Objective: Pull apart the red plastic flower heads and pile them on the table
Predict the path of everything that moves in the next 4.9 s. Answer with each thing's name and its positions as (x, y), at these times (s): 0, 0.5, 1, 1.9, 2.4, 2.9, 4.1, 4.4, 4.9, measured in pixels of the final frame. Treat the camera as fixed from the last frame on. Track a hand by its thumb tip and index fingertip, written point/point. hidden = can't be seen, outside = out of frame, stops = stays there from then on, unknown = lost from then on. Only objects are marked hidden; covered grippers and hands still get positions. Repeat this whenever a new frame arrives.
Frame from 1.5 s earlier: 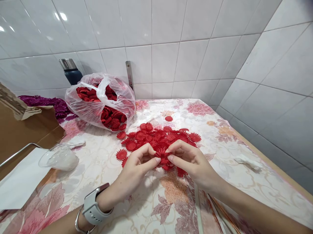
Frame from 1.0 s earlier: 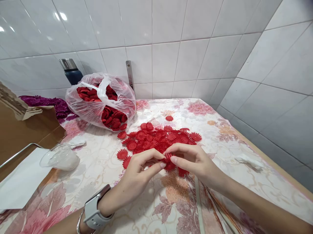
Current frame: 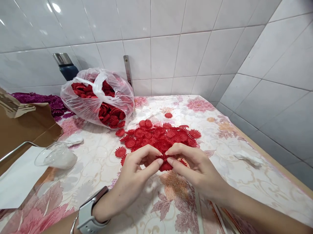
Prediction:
clear plastic cup: (57, 156) (57, 156) (57, 156) (57, 156) (57, 156) (57, 156) (118, 155) (160, 172) (163, 174)
red plastic flower head: (165, 157) (165, 155) (164, 153) (162, 155) (162, 155) (170, 142) (156, 131) (165, 125) (161, 138)
left hand: (164, 160)/(165, 163) (161, 157)/(163, 156) (166, 161)/(162, 147) (164, 160)/(157, 160) (160, 154)/(159, 158) (116, 130)/(110, 116) (127, 154)/(106, 128) (167, 178)/(152, 142) (156, 143)/(157, 135)
right hand: (169, 158)/(167, 164) (169, 156)/(166, 151) (171, 154)/(174, 152) (170, 158)/(172, 166) (164, 158)/(167, 156) (172, 143)/(175, 142) (154, 126)/(149, 125) (168, 126)/(172, 124) (171, 144)/(170, 142)

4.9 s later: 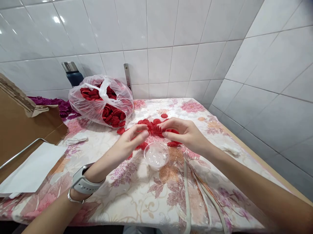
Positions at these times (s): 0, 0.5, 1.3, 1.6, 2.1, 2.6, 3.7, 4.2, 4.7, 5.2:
red plastic flower head: (155, 129) (140, 128) (151, 133) (150, 132) (148, 130) (157, 129) (146, 133) (156, 128) (149, 136) (151, 137)
left hand: (151, 132)/(152, 128) (139, 127)/(140, 124) (152, 138)/(150, 132) (148, 132)/(146, 130) (146, 131)/(148, 126) (145, 126)/(148, 125) (147, 129)/(153, 130) (136, 122)/(141, 121) (147, 130)/(155, 136) (140, 126)/(142, 125)
right hand: (163, 134)/(162, 132) (149, 165)/(158, 170) (150, 133)/(154, 135) (151, 129)/(149, 130) (151, 134)/(145, 126) (157, 128)/(158, 128) (150, 136)/(141, 128) (161, 132)/(149, 128) (150, 140)/(141, 133) (160, 160)/(161, 168)

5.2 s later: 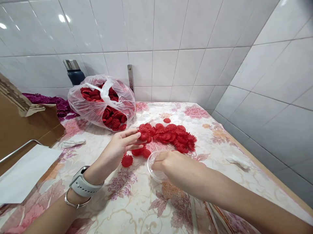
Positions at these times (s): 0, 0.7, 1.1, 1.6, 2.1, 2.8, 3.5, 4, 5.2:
red plastic flower head: (156, 147) (158, 148) (160, 152) (157, 147) (157, 144) (158, 146) (162, 136) (157, 165) (162, 154)
left hand: (144, 133)/(145, 131) (131, 120)/(135, 124) (134, 123)/(139, 128) (158, 149)/(162, 146) (155, 143)/(152, 134) (154, 143)/(150, 133) (145, 132)/(145, 131) (159, 146)/(158, 143) (159, 150)/(160, 147)
right hand: (164, 172)/(165, 183) (158, 150)/(150, 148) (157, 157)/(150, 151) (158, 150)/(151, 144) (161, 148)/(152, 147) (156, 151)/(152, 139) (166, 139)/(156, 140) (161, 139)/(163, 144) (164, 144)/(162, 152)

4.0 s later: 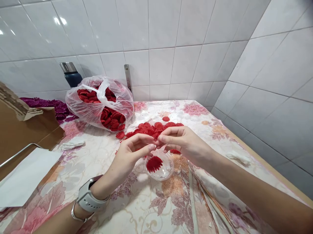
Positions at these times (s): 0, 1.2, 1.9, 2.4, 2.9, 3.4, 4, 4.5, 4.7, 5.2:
red plastic flower head: (154, 164) (160, 152) (158, 151) (159, 154) (153, 143) (158, 134) (157, 134) (158, 135) (159, 136) (159, 139)
left hand: (156, 145)/(155, 142) (156, 149)/(157, 145) (146, 148)/(156, 147) (161, 158)/(158, 163) (153, 144)/(152, 143) (158, 140)/(155, 142) (154, 139)/(153, 144) (156, 135)/(157, 138) (159, 141)/(161, 136) (159, 145)/(161, 141)
right hand: (157, 138)/(160, 142) (161, 143)/(160, 151) (156, 159)/(154, 163) (157, 155)/(162, 165) (159, 144)/(157, 144) (163, 134)/(162, 135) (160, 132)/(160, 139) (160, 132)/(157, 134) (161, 135)/(156, 134) (159, 140)/(161, 142)

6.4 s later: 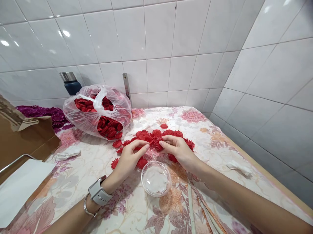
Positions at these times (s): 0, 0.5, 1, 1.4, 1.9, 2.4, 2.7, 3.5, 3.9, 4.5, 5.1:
clear plastic cup: (156, 179) (156, 179) (158, 177) (192, 123) (197, 129) (194, 134) stops
red plastic flower head: (156, 144) (154, 146) (145, 147) (146, 146) (150, 148) (159, 164) (162, 163) (162, 162) (161, 160) (163, 160) (164, 159)
left hand: (150, 147)/(152, 146) (154, 151)/(151, 150) (146, 144)/(142, 144) (148, 146)/(144, 146) (153, 151)/(149, 150) (162, 166)/(161, 165) (165, 165)/(163, 169) (163, 162)/(163, 162) (160, 159)/(160, 160) (161, 162)/(164, 159) (163, 164)/(168, 158)
right hand: (157, 141)/(158, 143) (156, 145)/(155, 144) (161, 196)/(137, 157) (188, 126)/(189, 110) (191, 129)/(195, 116) (157, 161)/(163, 168) (162, 170)/(165, 173) (167, 162)/(166, 172) (161, 164)/(165, 163) (165, 161)/(164, 159) (164, 160)/(165, 159)

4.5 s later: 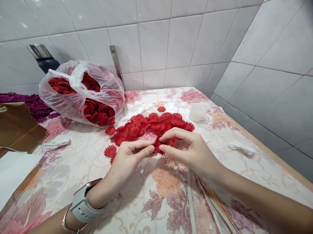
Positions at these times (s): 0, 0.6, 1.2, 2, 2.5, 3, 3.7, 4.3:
right hand: (160, 147)/(160, 144) (160, 146)/(161, 144) (159, 147)/(159, 141) (159, 146)/(161, 144) (160, 148)/(161, 148) (161, 148)/(159, 151) (159, 148)/(159, 144) (160, 149)/(158, 147)

